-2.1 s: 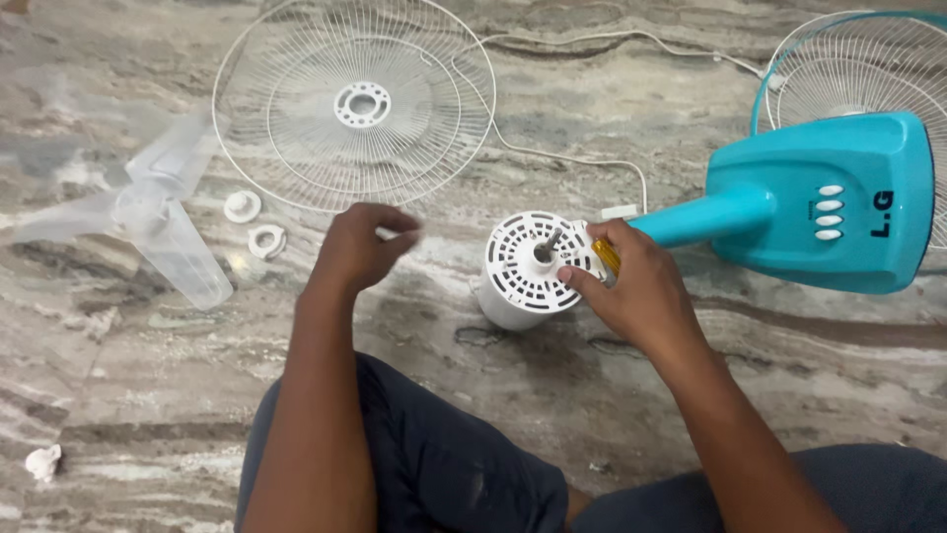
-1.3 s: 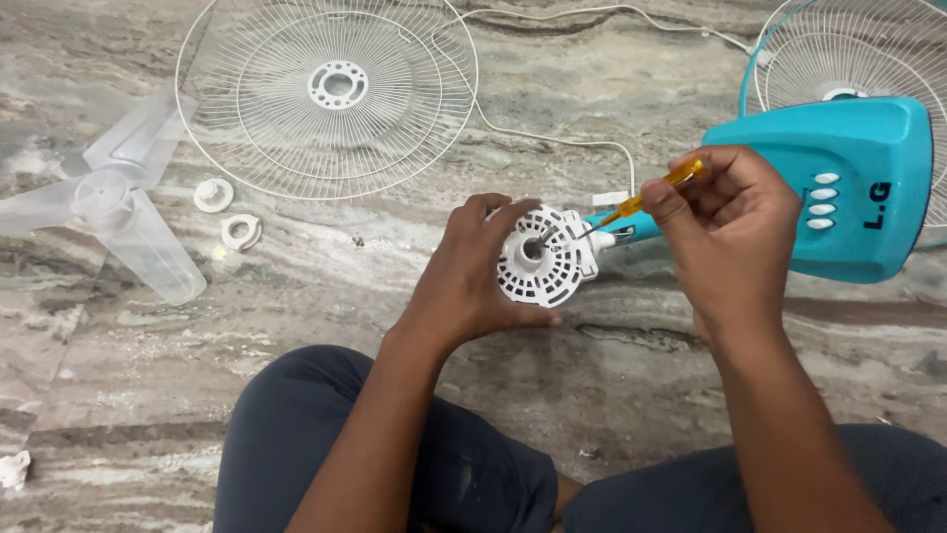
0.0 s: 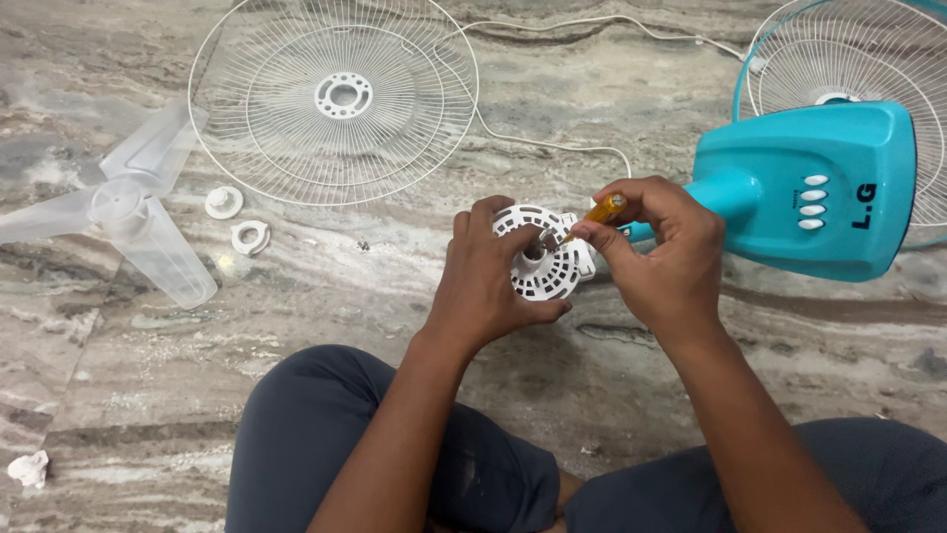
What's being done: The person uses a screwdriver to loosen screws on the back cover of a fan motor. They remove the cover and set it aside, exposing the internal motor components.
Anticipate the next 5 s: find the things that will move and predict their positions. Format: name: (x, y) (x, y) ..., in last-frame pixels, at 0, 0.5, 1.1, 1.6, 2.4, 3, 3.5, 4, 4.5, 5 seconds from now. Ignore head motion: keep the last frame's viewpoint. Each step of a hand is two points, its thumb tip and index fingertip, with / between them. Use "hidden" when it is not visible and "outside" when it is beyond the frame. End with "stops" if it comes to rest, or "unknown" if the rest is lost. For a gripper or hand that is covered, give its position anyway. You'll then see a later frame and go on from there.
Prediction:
right hand: (575, 225)/(598, 199) (589, 226)/(587, 199) (579, 227)/(591, 179) (590, 212)/(588, 183) (575, 214)/(577, 185) (574, 214)/(586, 189) (570, 216)/(589, 184) (573, 224)/(575, 188) (583, 213)/(591, 179) (563, 229)/(581, 197)

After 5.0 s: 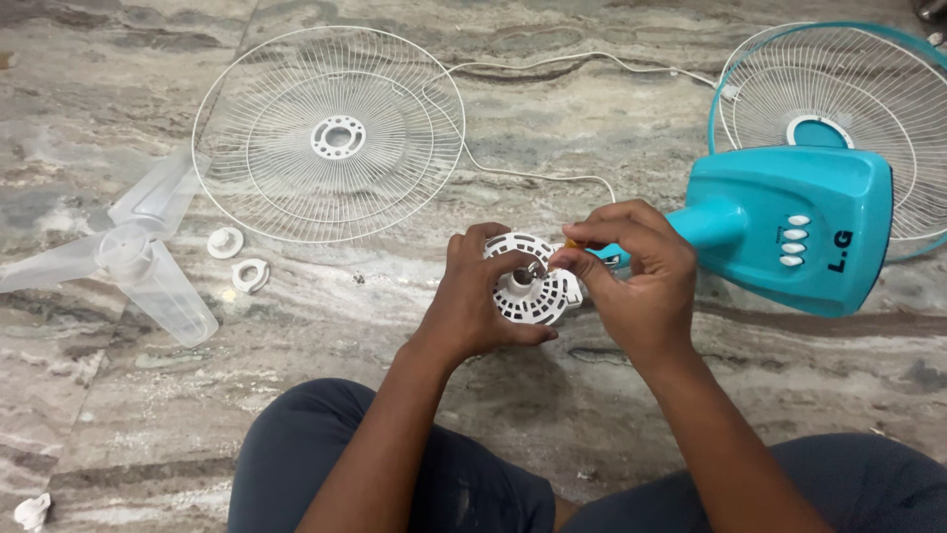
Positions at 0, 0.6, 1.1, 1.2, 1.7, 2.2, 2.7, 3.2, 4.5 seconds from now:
yellow-handled screwdriver: (567, 247) (558, 255) (566, 254) (567, 252) (566, 254) (566, 257) (574, 252) (568, 258) (621, 221)
right hand: (550, 258)/(565, 227) (565, 250)/(557, 225) (577, 242)/(574, 215) (581, 243)/(567, 219) (575, 247)/(575, 212) (573, 249)/(568, 225) (559, 263)/(569, 220) (546, 277)/(565, 228) (616, 214)/(604, 185)

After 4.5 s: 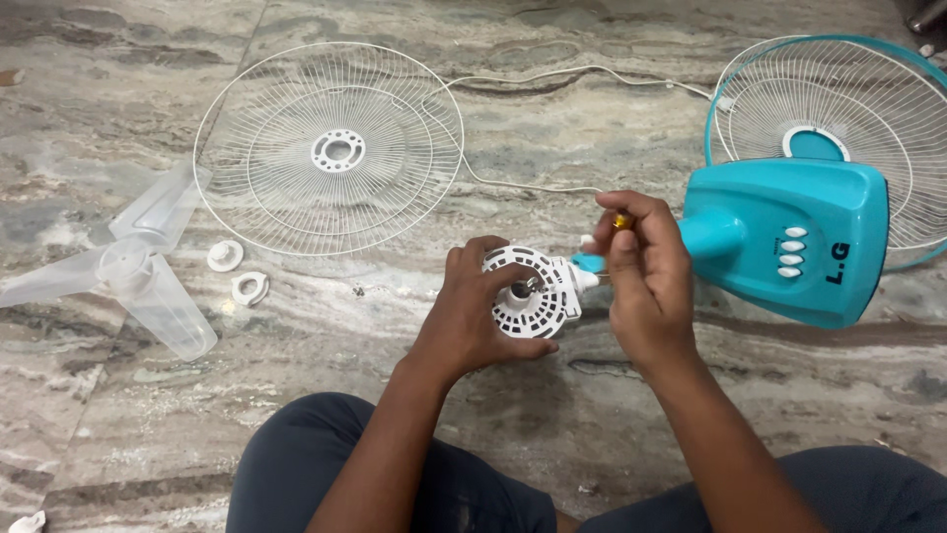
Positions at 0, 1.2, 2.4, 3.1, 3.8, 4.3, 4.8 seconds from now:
yellow-handled screwdriver: (617, 232) (593, 238) (567, 253) (562, 256) (568, 259) (559, 259) (557, 261)
left hand: (546, 353)/(530, 283) (548, 318)/(532, 280) stops
right hand: (612, 226)/(600, 198) (581, 235)/(598, 208) (557, 258)/(569, 228) (560, 256)/(554, 221) (551, 267)/(557, 229) (546, 281)/(553, 234) (552, 274)/(550, 236)

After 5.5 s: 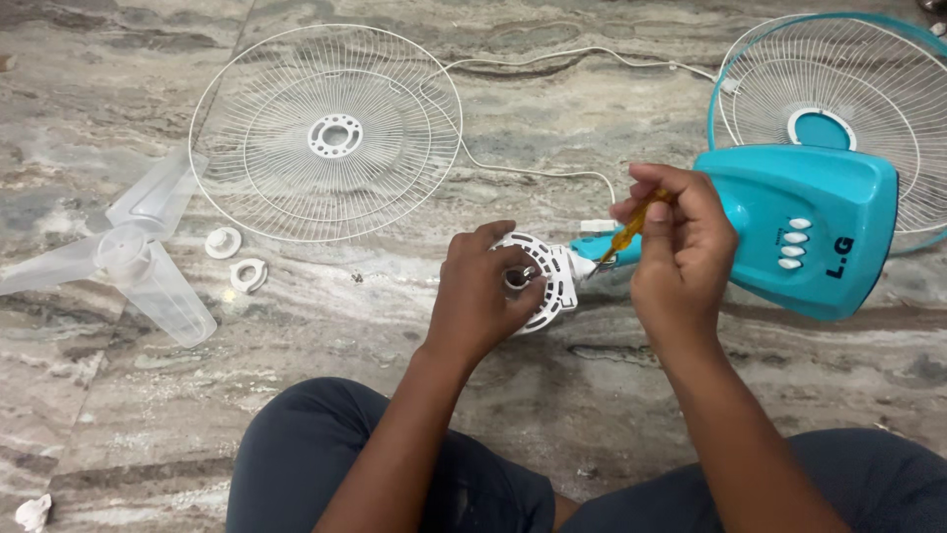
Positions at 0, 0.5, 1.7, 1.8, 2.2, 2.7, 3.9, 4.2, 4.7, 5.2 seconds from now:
yellow-handled screwdriver: (627, 232) (603, 250) hidden hidden (573, 245) (583, 252) (586, 259) stops
small metal screw: hidden hidden hidden hidden (546, 251) (540, 254) (352, 272) stops
left hand: (539, 284)/(531, 271) (536, 277)/(526, 265) (543, 327)/(528, 232) (545, 327)/(529, 239) (551, 293)/(535, 244) (548, 266)/(537, 253) (353, 277)/(342, 268) (355, 284)/(343, 272) (361, 285)/(343, 275) (352, 281)/(348, 274)
right hand: (650, 198)/(636, 172) (613, 212)/(588, 192) (544, 301)/(550, 275) (548, 292)/(547, 269) (554, 254)/(555, 252) (547, 247)/(549, 247) (547, 261)/(553, 254) stops

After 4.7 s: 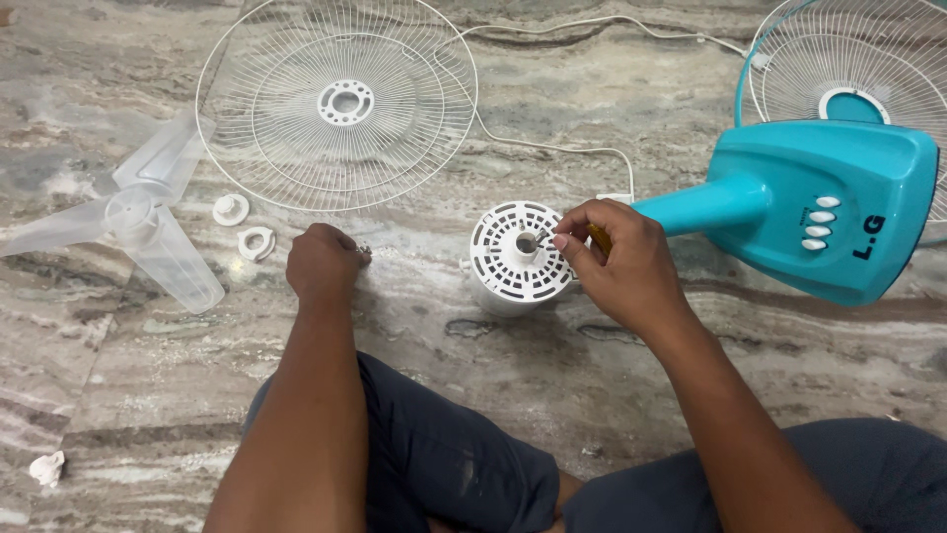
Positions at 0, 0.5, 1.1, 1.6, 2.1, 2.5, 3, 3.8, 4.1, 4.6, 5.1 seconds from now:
yellow-handled screwdriver: (599, 237) (598, 236) (630, 216) (608, 205) (577, 218) (573, 221) (560, 231) (561, 230) (544, 236) (567, 222) (573, 233)
left hand: (368, 261)/(350, 251) (359, 257)/(355, 249) (425, 204)/(420, 194) (534, 322)/(523, 220) (534, 330)/(525, 236) (534, 332)/(525, 239) (534, 333)/(526, 236) (533, 333)/(526, 242) (534, 327)/(526, 238) (535, 338)/(527, 239) (532, 326)/(524, 233)
right hand: (559, 239)/(566, 230) (557, 239)/(564, 230) (610, 207)/(608, 164) (619, 195)/(638, 168) (573, 222)/(592, 192) (568, 227)/(582, 196) (548, 237)/(558, 211) (581, 233)/(565, 212) (528, 246)/(541, 222) (540, 230)/(563, 216) (577, 244)/(551, 228)

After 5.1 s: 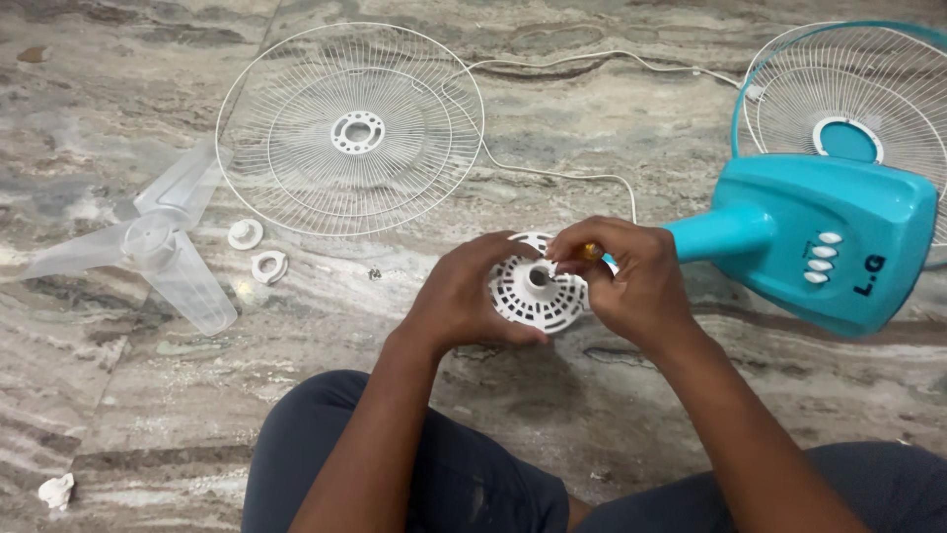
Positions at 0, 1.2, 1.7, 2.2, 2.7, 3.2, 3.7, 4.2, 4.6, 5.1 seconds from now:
yellow-handled screwdriver: (580, 253) (563, 242) (569, 241) (557, 239) (557, 241) (557, 242) (551, 238) (560, 238) (534, 246) (555, 231)
right hand: (584, 264)/(558, 249) (577, 238)/(567, 213) (557, 247)/(565, 213) (557, 253)/(561, 210) (581, 237)/(572, 201) (557, 240)/(568, 218) (537, 255)/(556, 211) (564, 235)/(586, 198) (547, 251)/(523, 225) (566, 237)/(553, 186)

